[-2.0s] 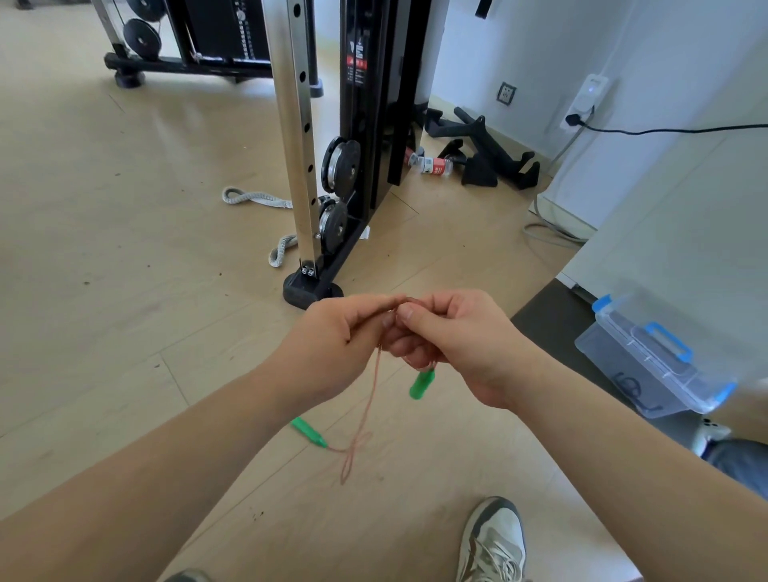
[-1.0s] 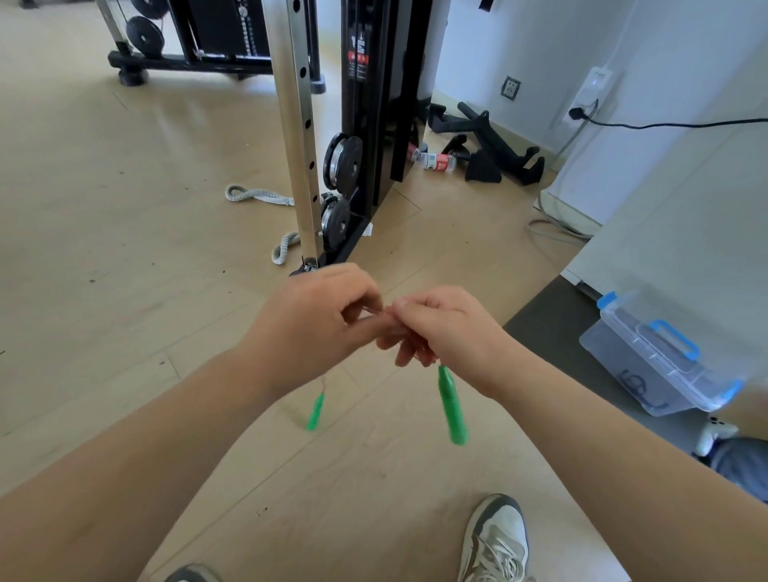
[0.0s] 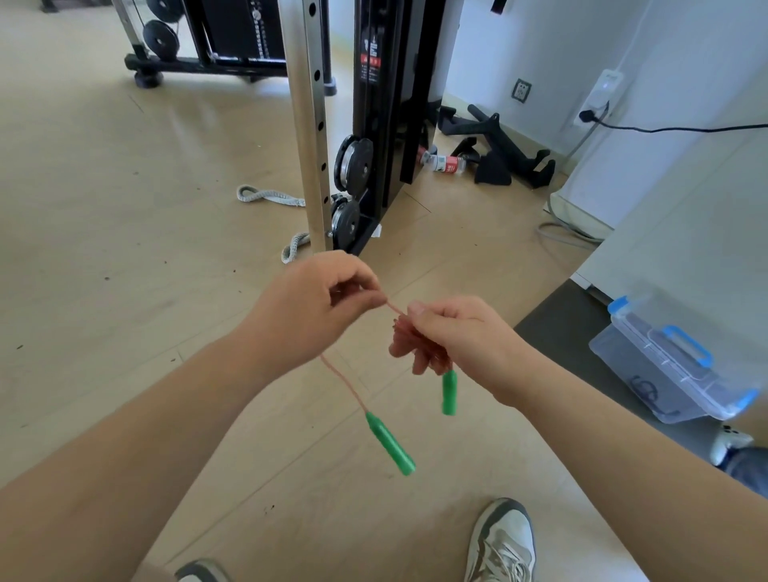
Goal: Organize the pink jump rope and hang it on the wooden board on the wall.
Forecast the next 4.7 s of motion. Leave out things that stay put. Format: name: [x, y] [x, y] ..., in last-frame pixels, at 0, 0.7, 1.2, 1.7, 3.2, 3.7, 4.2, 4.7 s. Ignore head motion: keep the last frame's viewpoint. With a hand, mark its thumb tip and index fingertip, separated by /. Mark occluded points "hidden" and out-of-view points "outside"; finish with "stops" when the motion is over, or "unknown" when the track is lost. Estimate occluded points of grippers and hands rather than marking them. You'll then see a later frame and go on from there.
pink jump rope with green handles: [408, 330] [418, 326] [420, 335] [431, 340] [433, 333] [421, 342] [419, 353] [411, 343]
left hand: [383, 298]/[377, 298] [418, 338]/[411, 342] [382, 323]/[395, 336] [402, 356]/[435, 324] [386, 307]/[401, 309] [361, 311]/[375, 314] [362, 292]/[378, 296] [379, 303]/[394, 316]
right hand: [409, 312]/[401, 345] [419, 303]/[430, 345] [411, 298]/[395, 324] [412, 310]/[417, 342] [438, 312]/[433, 330] [427, 311]/[413, 328] [420, 322]/[402, 328] [415, 316]/[396, 317]

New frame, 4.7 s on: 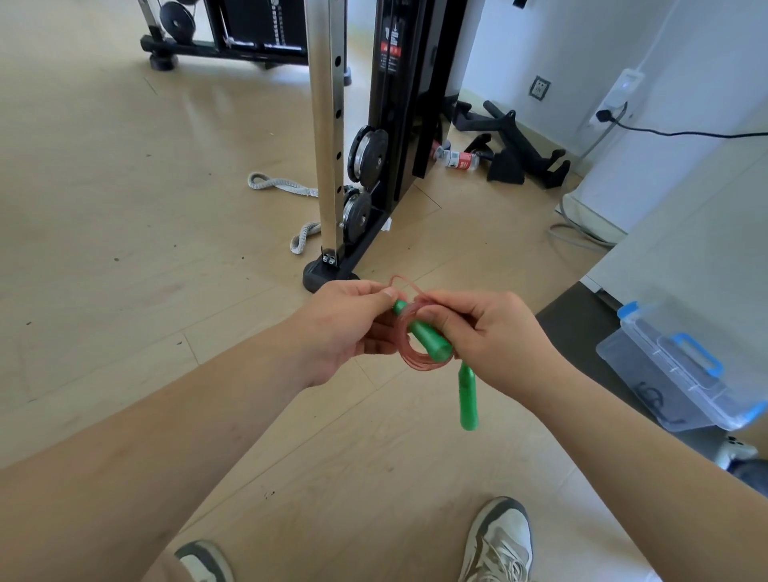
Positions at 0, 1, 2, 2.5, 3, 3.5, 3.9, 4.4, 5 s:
pink jump rope with green handles: [424, 336] [423, 338] [407, 317] [407, 337] [424, 342] [425, 319] [408, 309] [422, 269] outside
left hand: [393, 295]/[406, 308] [428, 360]/[442, 322] [392, 304]/[398, 324] [394, 322]/[390, 345] [415, 336]/[419, 347] [420, 316]/[432, 323] [400, 302]/[409, 306] [415, 254]/[423, 258] outside
right hand: [430, 308]/[410, 309] [427, 314]/[409, 318] [458, 349]/[448, 359] [452, 319]/[440, 322] [465, 305]/[469, 296] [433, 322]/[454, 300] [453, 349]/[438, 337] [451, 306]/[439, 286] outside

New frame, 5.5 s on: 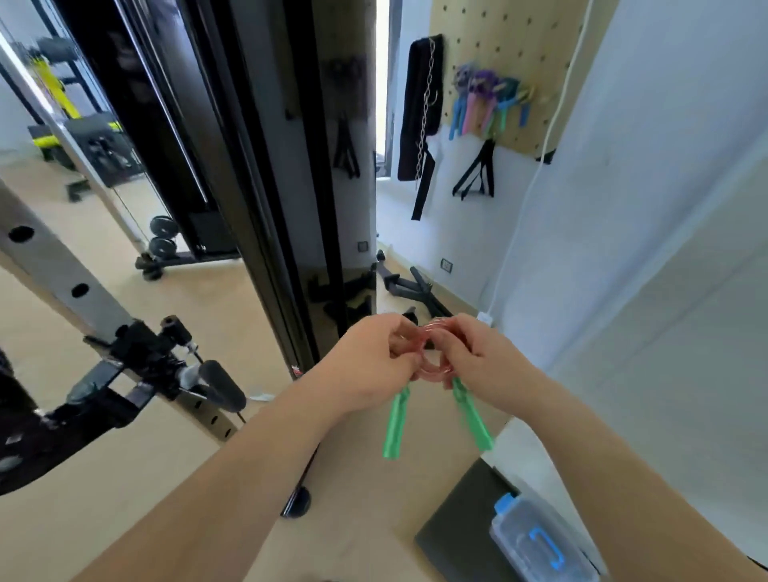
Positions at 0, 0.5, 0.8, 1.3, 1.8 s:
pink jump rope with green handles: [433, 353] [474, 178] [484, 129] [520, 84] [543, 92]
left hand: [412, 356]/[423, 341] [449, 173]/[465, 167] [467, 126]/[479, 119] [505, 84]/[512, 77] [533, 87]/[538, 86]
right hand: [432, 330]/[427, 340] [475, 161]/[477, 168] [483, 116]/[488, 118] [523, 78]/[528, 73] [554, 88]/[550, 90]

